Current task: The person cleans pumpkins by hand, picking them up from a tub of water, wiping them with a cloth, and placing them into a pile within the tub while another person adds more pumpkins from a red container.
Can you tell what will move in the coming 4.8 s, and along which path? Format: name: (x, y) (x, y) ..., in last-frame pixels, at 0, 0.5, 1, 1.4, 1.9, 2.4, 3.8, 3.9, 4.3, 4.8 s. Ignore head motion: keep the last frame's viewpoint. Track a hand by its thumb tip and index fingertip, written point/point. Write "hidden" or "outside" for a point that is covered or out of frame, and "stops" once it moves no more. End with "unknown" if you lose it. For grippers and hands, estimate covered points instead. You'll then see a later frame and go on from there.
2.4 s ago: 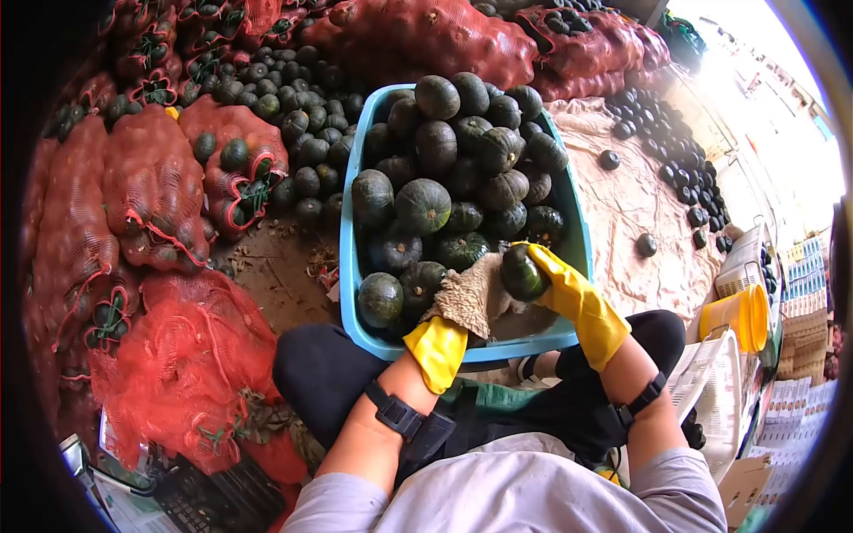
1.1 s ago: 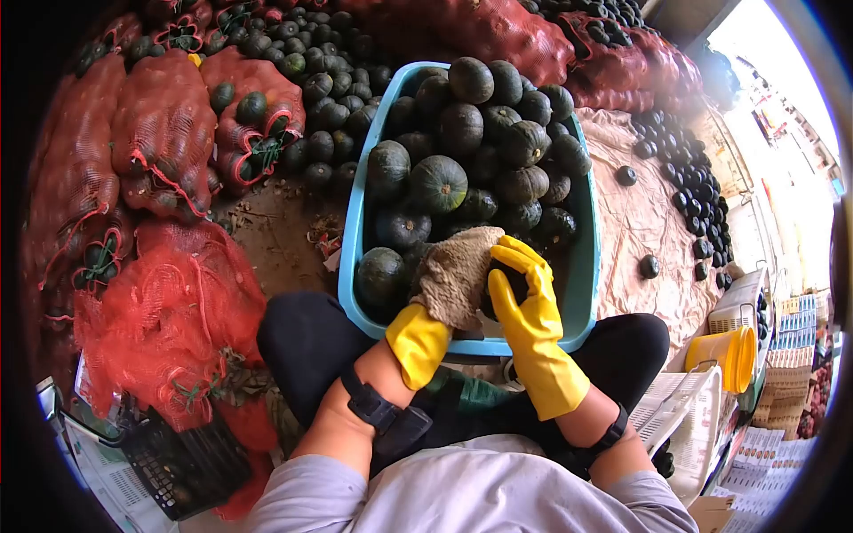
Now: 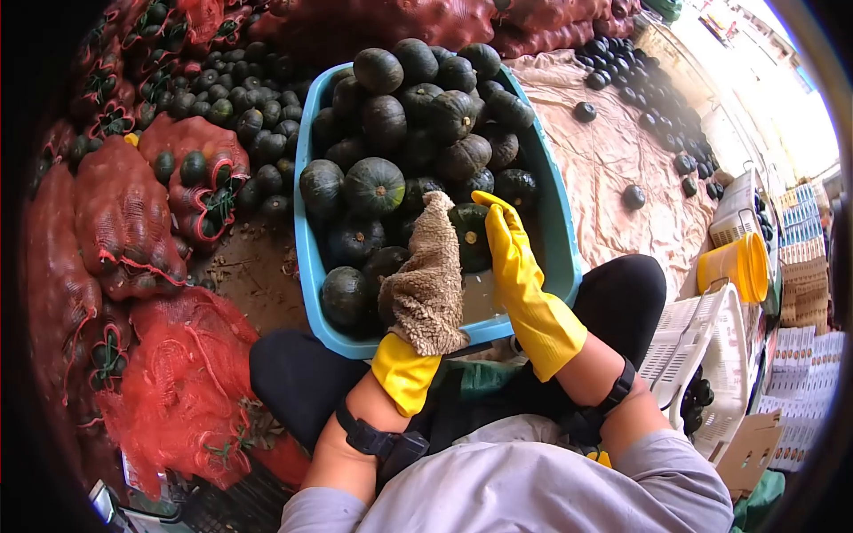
beige wiping cloth: (426, 282) (422, 272) (418, 267) (386, 269) (411, 284) (427, 290) (454, 296) (454, 292) (449, 290) (447, 283)
dark green pumpkin: (469, 236) (472, 231) (466, 234) (441, 263) (450, 240) (457, 224) hidden hidden hidden hidden
green pumpkin with pale patch: (375, 187) (375, 187) (375, 187) (375, 187) (375, 187) (375, 187) (375, 187) (375, 187) (407, 177) (427, 208)
left hand: (474, 265)/(451, 213) (469, 272)/(453, 221) (472, 244)/(452, 198) (448, 261)/(425, 215) (472, 243)/(450, 210) (469, 241)/(433, 203) (488, 277)/(500, 258) (487, 274)/(499, 256) (489, 264)/(498, 246) (477, 263)/(481, 248)
right hand: (483, 215)/(475, 198) (473, 221)/(481, 195) (471, 224)/(483, 198) (441, 271)/(439, 216) (448, 239)/(455, 208) (448, 232)/(485, 192) (565, 171)/(551, 137) (441, 199)/(441, 140) (408, 169)/(386, 148) (492, 285)/(490, 254)

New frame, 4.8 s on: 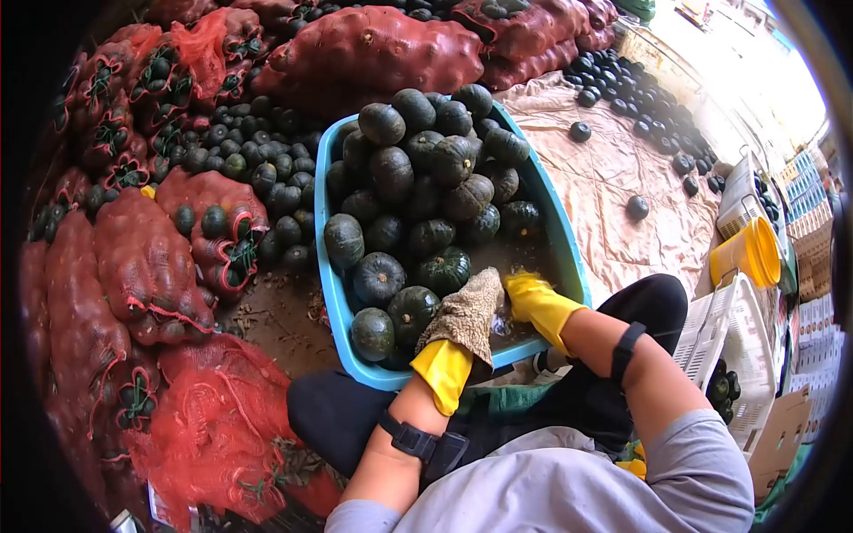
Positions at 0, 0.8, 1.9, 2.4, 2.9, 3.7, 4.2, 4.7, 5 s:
beige wiping cloth: (465, 314) (437, 315) (423, 304) (410, 309) (431, 313) (439, 307) (466, 318) (462, 316) (459, 316)
green pumpkin with pale patch: (439, 248) (473, 293) (468, 278) (459, 298) (461, 283) (467, 300) (778, 322) hidden hidden
striped green pumpkin: (520, 220) (520, 220) (520, 220) (520, 220) (520, 220) (520, 220) (520, 220) (513, 226) (513, 273)
left hand: (491, 293)/(494, 278) (486, 275)/(468, 239) (484, 294)/(449, 241) (474, 303)/(445, 260) (485, 296)/(461, 255) (490, 292)/(475, 257) (501, 303)/(506, 292) (491, 314)/(499, 291) (489, 307)/(488, 286)
right hand: (509, 312)/(504, 284) (463, 288)/(471, 248) (465, 294)/(462, 240) (460, 300)/(451, 256) (462, 280)/(465, 254) (469, 300)/(466, 269) (727, 236)/(715, 198) (510, 259)/(512, 222) (503, 273)/(512, 254)

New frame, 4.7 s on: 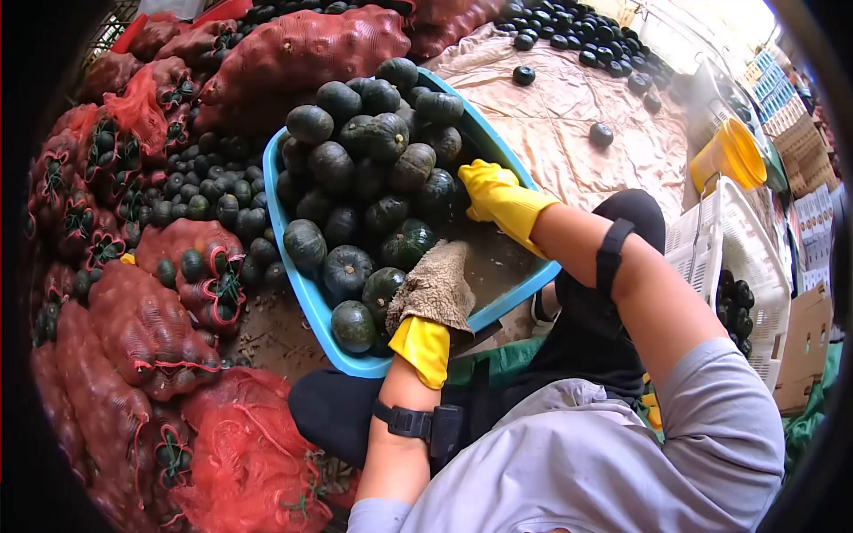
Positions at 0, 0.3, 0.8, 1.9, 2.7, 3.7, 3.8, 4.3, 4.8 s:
beige wiping cloth: (435, 286) (432, 287) (433, 285) (403, 283) (404, 300) (397, 300) (388, 296) (369, 296) (387, 296)
striped green pumpkin: (467, 184) (480, 230) hidden (435, 253) (425, 238) (429, 246) (428, 252) (422, 264) (435, 267)
left hand: (463, 276)/(465, 251) (459, 270)/(454, 249) (458, 292)/(446, 263) (450, 249)/(427, 217) (452, 261)/(403, 226) (430, 264)/(396, 235) (420, 258)/(397, 236) (427, 262)/(394, 235) (430, 276)/(392, 234)
right hand: (472, 217)/(465, 180) (467, 233)/(475, 211) (474, 260)/(472, 222) (424, 270)/(423, 221) (432, 230)/(427, 195) (428, 246)/(428, 228) (431, 267)/(428, 221) (417, 271)/(411, 215) (425, 258)/(419, 225)

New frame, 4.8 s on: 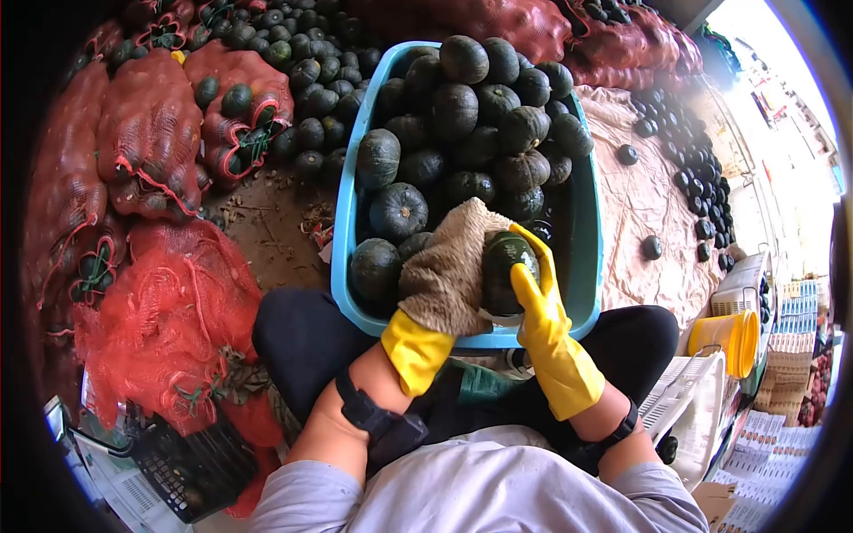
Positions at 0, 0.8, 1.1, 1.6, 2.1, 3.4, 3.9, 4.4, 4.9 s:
beige wiping cloth: (448, 269) (460, 266) (475, 285) (485, 286) (459, 290) (470, 259) (451, 270) (448, 268) (452, 260)
striped green pumpkin: (508, 273) (522, 261) (735, 193) hidden hidden hidden hidden hidden hidden
glossy dark green pumpkin: hidden (563, 239) (563, 239) (542, 254) (521, 248) (514, 269) (515, 253) (510, 239) (509, 248)
left hand: (498, 279)/(497, 218) (522, 273)/(519, 237) (515, 289)/(522, 261) (508, 303)/(516, 285) (525, 290)/(529, 254) (522, 249)/(522, 209) (505, 273)/(498, 231) (515, 262)/(500, 215) (511, 251)/(503, 214)
right hand: (514, 262)/(516, 226) (566, 245)/(533, 223) (650, 216)/(641, 192) (529, 247)/(526, 227) (499, 249)/(534, 210) (516, 246)/(522, 223) (547, 236)/(525, 215) (509, 244)/(523, 212) (491, 265)/(524, 211)

